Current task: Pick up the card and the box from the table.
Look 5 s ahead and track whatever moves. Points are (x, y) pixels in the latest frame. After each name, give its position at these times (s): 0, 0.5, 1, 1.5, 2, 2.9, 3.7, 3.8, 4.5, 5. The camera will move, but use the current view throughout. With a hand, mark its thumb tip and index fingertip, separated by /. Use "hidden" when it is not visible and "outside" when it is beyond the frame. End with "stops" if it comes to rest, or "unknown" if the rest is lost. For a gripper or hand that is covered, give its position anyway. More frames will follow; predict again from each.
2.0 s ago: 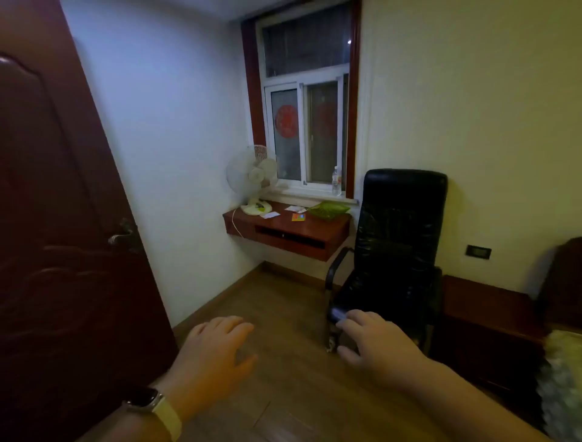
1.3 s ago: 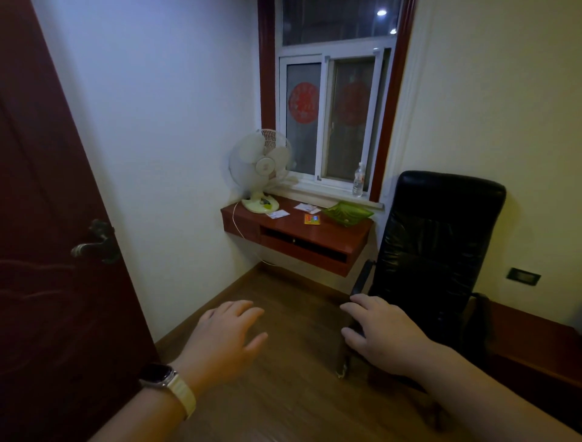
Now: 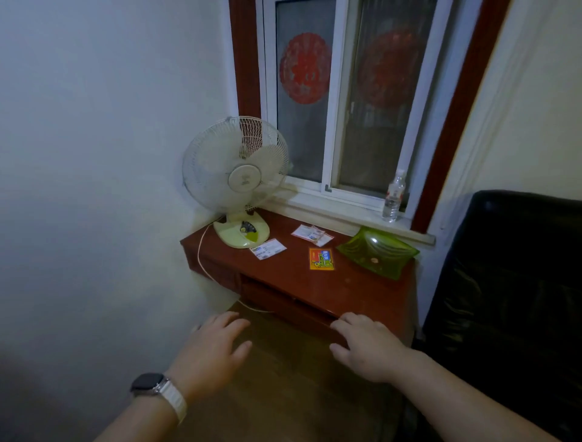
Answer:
orange printed packet: (321, 259) (321, 259) (321, 259) (321, 259) (321, 259) (304, 253) (251, 251) (248, 251) (245, 257) (266, 249)
white printed packet with red edges: (267, 249) (267, 249) (267, 249) (267, 249) (267, 249) (267, 249) (267, 249) (267, 250) (268, 255) (279, 228)
left hand: (252, 338)/(252, 313) (250, 251)/(253, 237) (276, 225)/(275, 225) (288, 236)/(287, 235) (290, 255)/(292, 254) (290, 248)/(292, 250) (251, 246)/(254, 245) (248, 247)/(250, 244) (243, 250)/(246, 252) (262, 236)/(268, 242)
right hand: (327, 341)/(326, 319) (297, 256)/(301, 246) (307, 239)/(312, 238) (309, 243)/(315, 244) (310, 253)/(326, 250) (294, 251)/(309, 244) (265, 242)/(271, 238) (265, 241)/(275, 235) (266, 247)/(276, 247) (284, 224)/(285, 223)

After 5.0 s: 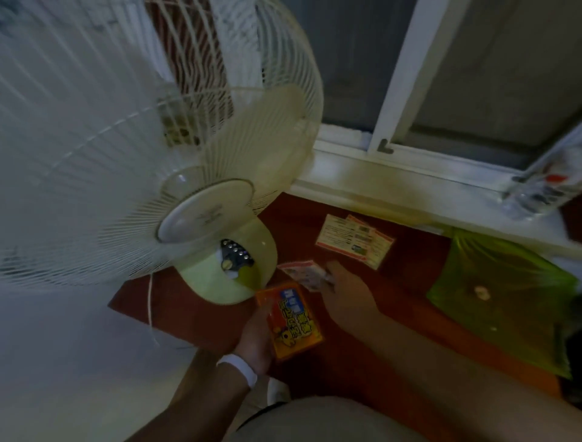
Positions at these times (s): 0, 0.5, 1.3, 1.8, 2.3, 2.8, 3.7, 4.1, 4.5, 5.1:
orange printed packet: (289, 320) (314, 293) (307, 270) (301, 273) (300, 277) (288, 284) hidden hidden hidden hidden
white printed packet with red edges: (346, 237) (346, 237) (346, 237) (343, 238) (350, 259) (316, 263) (319, 261) (316, 260) (317, 263) (307, 281)
white printed packet with red edges: (377, 246) (377, 246) (377, 246) (377, 246) (377, 246) (377, 246) (377, 246) (355, 249) (353, 259) (350, 255)
left hand: (276, 301)/(291, 306) (320, 290)/(325, 283) (308, 261)/(307, 257) (306, 264)/(303, 263) (302, 273)/(302, 268) (285, 254)/(307, 259) (315, 258)/(315, 248) (314, 254)/(314, 250) (313, 258)/(314, 252) (299, 270)/(304, 267)
right hand: (324, 280)/(323, 276) (340, 311)/(323, 285) (348, 239)/(357, 214) (345, 252)/(360, 222) (356, 264)/(358, 248) (325, 265)/(319, 261) (358, 251)/(377, 238) (352, 260)/(374, 235) (357, 270)/(370, 251) (366, 264)/(365, 252)

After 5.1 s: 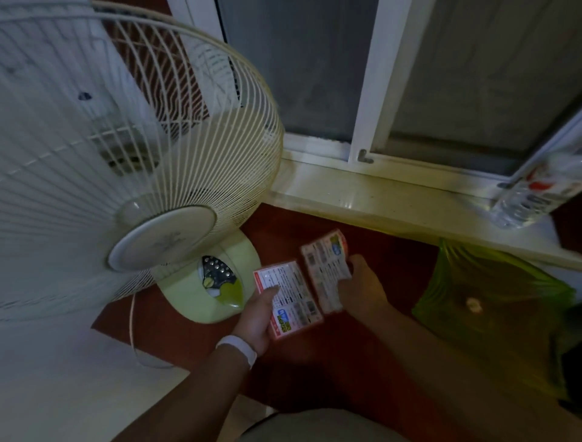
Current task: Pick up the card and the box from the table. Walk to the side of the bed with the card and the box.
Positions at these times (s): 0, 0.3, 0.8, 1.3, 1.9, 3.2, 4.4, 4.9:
white printed packet with red edges: (328, 272) (289, 291) (290, 305) (342, 307) (378, 333) hidden hidden hidden
left hand: (278, 288)/(285, 283) (268, 282)/(287, 281) (285, 300)/(289, 289) (339, 303)/(345, 291) (380, 324)/(392, 322) unknown
right hand: (345, 281)/(343, 267) (302, 296)/(306, 280) (303, 310)/(313, 281) (351, 324)/(351, 290) (379, 358)/(395, 328) unknown

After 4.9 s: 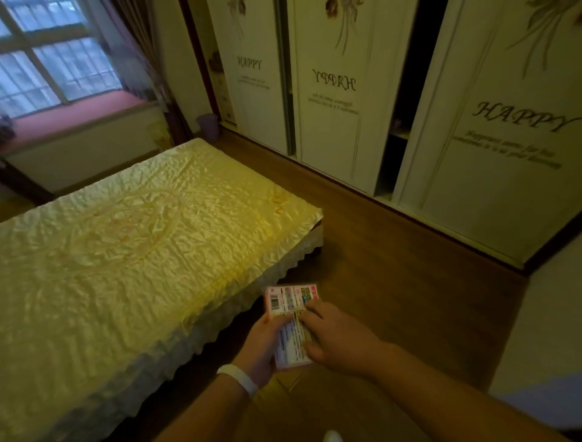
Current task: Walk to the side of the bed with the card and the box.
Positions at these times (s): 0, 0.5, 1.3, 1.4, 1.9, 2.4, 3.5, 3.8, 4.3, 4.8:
white printed packet with red edges: (293, 324) (320, 234) (327, 153) (330, 149) (361, 116) (346, 103) (281, 80) (270, 73) (250, 75) (223, 69)
left hand: (291, 317)/(299, 310) (320, 229)/(327, 227) (327, 152)/(333, 152) (331, 148)/(337, 149) (361, 114)/(365, 114) (345, 102)/(346, 104) (281, 79)/(280, 80) (270, 72)/(269, 72) (249, 74)/(249, 75) (221, 69)/(221, 71)
right hand: (300, 340)/(296, 308) (325, 242)/(324, 225) (328, 155)/(329, 145) (332, 150)/(333, 141) (364, 120)/(362, 113) (351, 102)/(349, 97) (286, 79)/(280, 77) (275, 72)/(268, 71) (255, 74)/(248, 73) (226, 67)/(220, 65)

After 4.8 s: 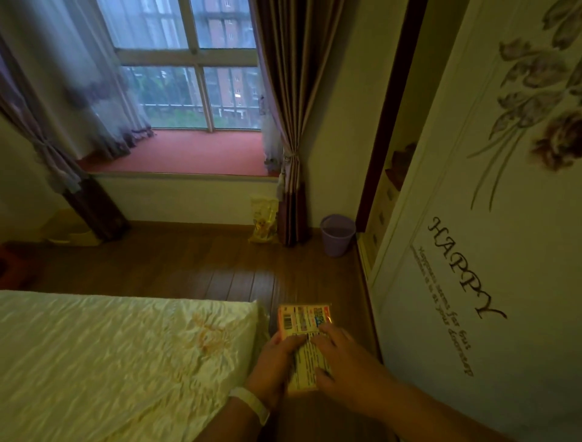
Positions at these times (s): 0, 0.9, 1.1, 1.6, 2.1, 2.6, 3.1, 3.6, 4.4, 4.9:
white printed packet with red edges: (306, 346) (297, 206) (298, 192) (273, 170) (224, 157) (176, 158) (149, 143) (118, 145) (13, 160) outside
left hand: (303, 340)/(309, 332) (296, 201)/(297, 201) (297, 186)/(298, 185) (271, 166)/(271, 168) (222, 152)/(223, 153) (173, 151)/(175, 152) (146, 135)/(148, 139) (116, 139)/(117, 142) (9, 156)/(11, 158) outside
right hand: (311, 365)/(307, 326) (305, 208)/(299, 194) (304, 194)/(298, 181) (277, 169)/(272, 159) (229, 154)/(222, 148) (185, 154)/(172, 150) (157, 138)/(144, 133) (123, 140)/(113, 138) (21, 153)/(5, 151) outside

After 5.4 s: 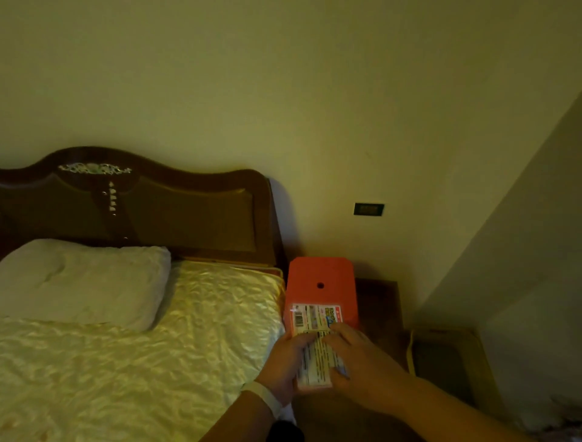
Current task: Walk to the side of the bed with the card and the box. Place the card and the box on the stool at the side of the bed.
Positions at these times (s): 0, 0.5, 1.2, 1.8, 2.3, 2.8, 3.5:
white printed packet with red edges: (316, 345) (295, 262) (317, 255) (337, 267) (332, 271) stops
left hand: (318, 339)/(325, 331) (293, 259)/(299, 258) (316, 250)/(318, 252) (337, 260)/(339, 261) (329, 266)/(331, 263) (330, 285)/(324, 269) (327, 290)/(322, 273)
right hand: (325, 368)/(318, 328) (292, 266)/(294, 248) (315, 259)/(315, 245) (335, 275)/(337, 264) (332, 280)/(332, 267) (328, 283)/(336, 269) (335, 285)/(337, 271)

